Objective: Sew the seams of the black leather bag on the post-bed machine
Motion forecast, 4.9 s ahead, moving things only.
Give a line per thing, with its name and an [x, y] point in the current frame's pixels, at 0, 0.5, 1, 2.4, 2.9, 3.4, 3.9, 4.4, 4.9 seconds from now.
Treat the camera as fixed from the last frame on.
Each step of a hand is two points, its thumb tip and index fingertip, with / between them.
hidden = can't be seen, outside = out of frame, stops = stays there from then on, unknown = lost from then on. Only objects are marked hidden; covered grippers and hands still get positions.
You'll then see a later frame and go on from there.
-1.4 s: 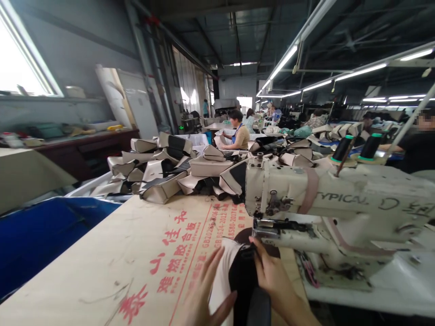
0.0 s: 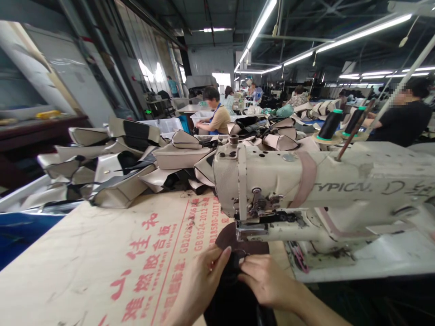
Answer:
beige and black leather bag: [232, 297] [233, 302] [230, 309] [226, 309] [212, 266] [213, 258] [202, 272] [188, 278] [191, 270]
left hand: [231, 251]/[221, 273] [230, 252]/[227, 256] [215, 284]/[234, 265] [209, 270]/[215, 264] [229, 221]/[226, 227] unknown
right hand: [239, 277]/[241, 283] [244, 270]/[234, 266] [245, 272]/[233, 268] [240, 270]/[234, 275] [239, 240]/[232, 254] [240, 237]/[232, 251] [238, 234]/[231, 240] [241, 236]/[231, 241] [239, 234]/[233, 235]

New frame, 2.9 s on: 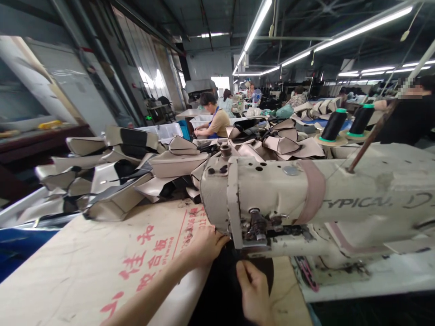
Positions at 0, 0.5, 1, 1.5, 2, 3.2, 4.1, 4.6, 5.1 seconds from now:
beige and black leather bag: [211, 292] [211, 283] [198, 301] [183, 310] [186, 299] [185, 304] [187, 304] [187, 307] [185, 310]
right hand: [240, 260]/[233, 275] [241, 257]/[233, 272] [239, 254]/[232, 258] [242, 257]/[231, 261] [240, 253]/[233, 252] [313, 267]/[306, 259] [408, 262]/[409, 241] [389, 278]/[394, 259] [409, 267]/[410, 243]

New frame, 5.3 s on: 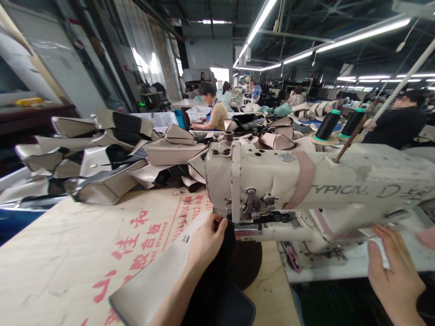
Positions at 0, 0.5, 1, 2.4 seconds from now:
beige and black leather bag: [181, 274] [182, 264] stops
left hand: [224, 220]/[223, 222] [223, 215]/[223, 214] stops
right hand: [373, 247]/[376, 229] [368, 246]/[376, 229] [365, 247]/[377, 229] [360, 246]/[378, 227]

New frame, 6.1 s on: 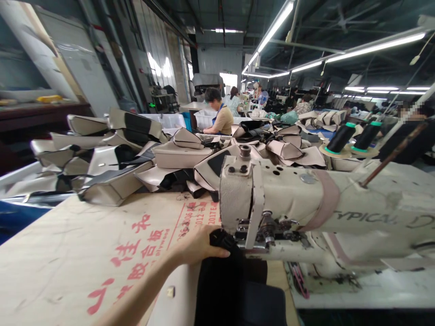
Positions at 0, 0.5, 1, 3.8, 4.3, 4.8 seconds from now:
beige and black leather bag: [212, 288] outside outside hidden hidden hidden
left hand: [230, 254]/[228, 240] [182, 303]/[180, 293] [186, 314]/[185, 302] unknown

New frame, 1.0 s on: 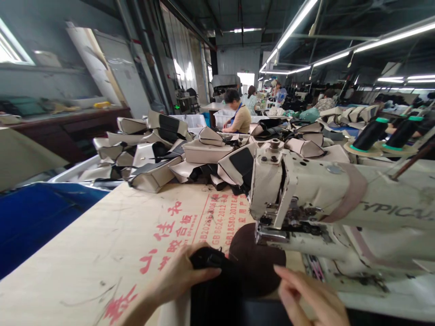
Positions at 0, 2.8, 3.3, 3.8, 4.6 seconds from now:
beige and black leather bag: [211, 297] outside outside outside outside
right hand: [275, 285]/[270, 257] outside outside outside outside

